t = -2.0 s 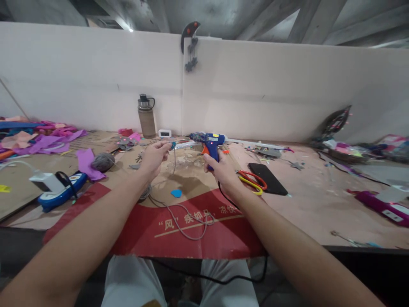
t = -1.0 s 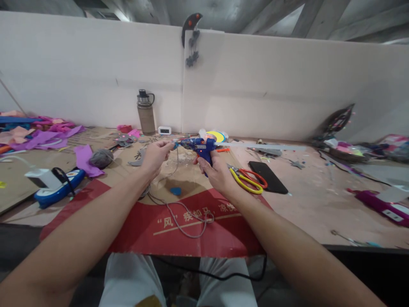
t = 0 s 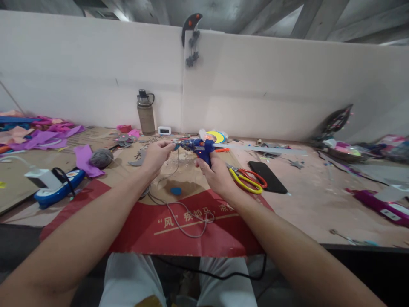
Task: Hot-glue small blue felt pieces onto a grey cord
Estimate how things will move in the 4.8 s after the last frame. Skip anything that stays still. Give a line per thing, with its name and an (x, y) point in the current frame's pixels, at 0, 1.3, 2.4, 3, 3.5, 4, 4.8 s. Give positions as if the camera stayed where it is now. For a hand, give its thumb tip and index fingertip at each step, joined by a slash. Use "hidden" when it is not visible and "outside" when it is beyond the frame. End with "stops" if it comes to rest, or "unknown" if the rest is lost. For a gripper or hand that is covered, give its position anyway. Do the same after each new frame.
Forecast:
small blue felt piece: (177, 146) (176, 145) (176, 143) (177, 145) (176, 143) (181, 146) (184, 153)
left hand: (177, 144)/(174, 149) (176, 144)/(174, 148) (175, 142)/(173, 147) (177, 143)/(174, 149) (175, 143)/(173, 145) (179, 145)/(178, 146) (186, 151)/(184, 154)

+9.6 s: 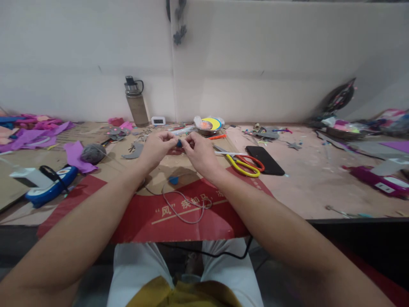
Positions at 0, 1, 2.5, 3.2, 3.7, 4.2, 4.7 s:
blue hot glue gun: hidden (207, 152) (193, 128) (191, 129) (191, 130) stops
small blue felt piece: (179, 143) (170, 136) (160, 127) (164, 127) stops
left hand: (180, 140)/(178, 142) (170, 133)/(171, 136) (160, 128)/(158, 126) (162, 127)/(162, 128) stops
right hand: (183, 141)/(183, 144) (179, 147)/(175, 150) (190, 144)/(188, 134) (189, 145)/(187, 139) stops

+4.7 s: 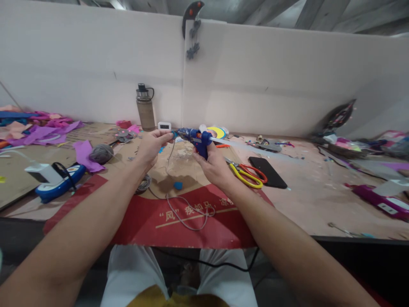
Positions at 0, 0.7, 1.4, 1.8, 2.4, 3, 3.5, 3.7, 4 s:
blue hot glue gun: (199, 139) (199, 140) (204, 138) (208, 151) (217, 157) stops
small blue felt piece: (175, 134) (171, 132) (167, 131) (173, 136) (177, 137) (183, 142) stops
left hand: (174, 134)/(173, 134) (172, 132)/(171, 133) (167, 131)/(165, 132) (172, 136)/(171, 136) (176, 139)/(176, 138) (185, 141)/(183, 141) stops
right hand: (194, 153)/(193, 146) (194, 153)/(193, 146) (198, 150)/(198, 143) (205, 154)/(213, 155) (178, 145)/(185, 140) (186, 138)/(185, 144) (188, 136)/(186, 147) (185, 141)/(188, 139) (186, 141)/(186, 143)

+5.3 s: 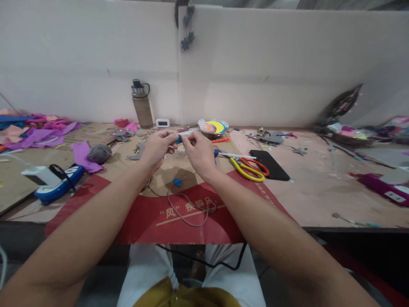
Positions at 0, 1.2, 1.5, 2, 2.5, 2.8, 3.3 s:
blue hot glue gun: (216, 153) (216, 153) (216, 153) (216, 153) (216, 153) (216, 153) (207, 149)
small blue felt piece: (179, 139) (179, 140) (180, 141) (182, 144) (156, 127) (152, 121) (160, 127)
grey cord: (182, 201) (182, 201) (182, 202) (182, 201) (180, 203) (168, 210) (172, 204)
left hand: (180, 135)/(177, 139) (178, 138)/(177, 140) (180, 137)/(179, 141) (181, 143)/(183, 145) (154, 126)/(156, 128) (150, 121)/(152, 123) (159, 126)/(160, 129)
right hand: (182, 136)/(185, 142) (185, 139)/(187, 136) (184, 139)/(184, 140) (187, 140)/(186, 145) (156, 157)/(150, 162) (167, 162)/(170, 170) (205, 152)/(206, 151)

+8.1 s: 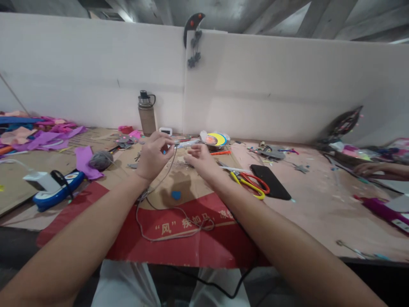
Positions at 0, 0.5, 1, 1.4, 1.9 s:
small blue felt piece: (175, 145) (179, 149) (181, 151) (182, 152) (183, 156)
grey cord: (170, 218) (175, 217) (178, 216) stops
left hand: (172, 148)/(175, 146) (180, 147)/(178, 149) (182, 147)/(179, 149) (183, 149)/(180, 150) (183, 155)/(184, 155)
right hand: (186, 156)/(193, 149) (183, 151)/(185, 150) (186, 148)/(186, 152) (186, 148)/(184, 150) (187, 152)/(185, 156)

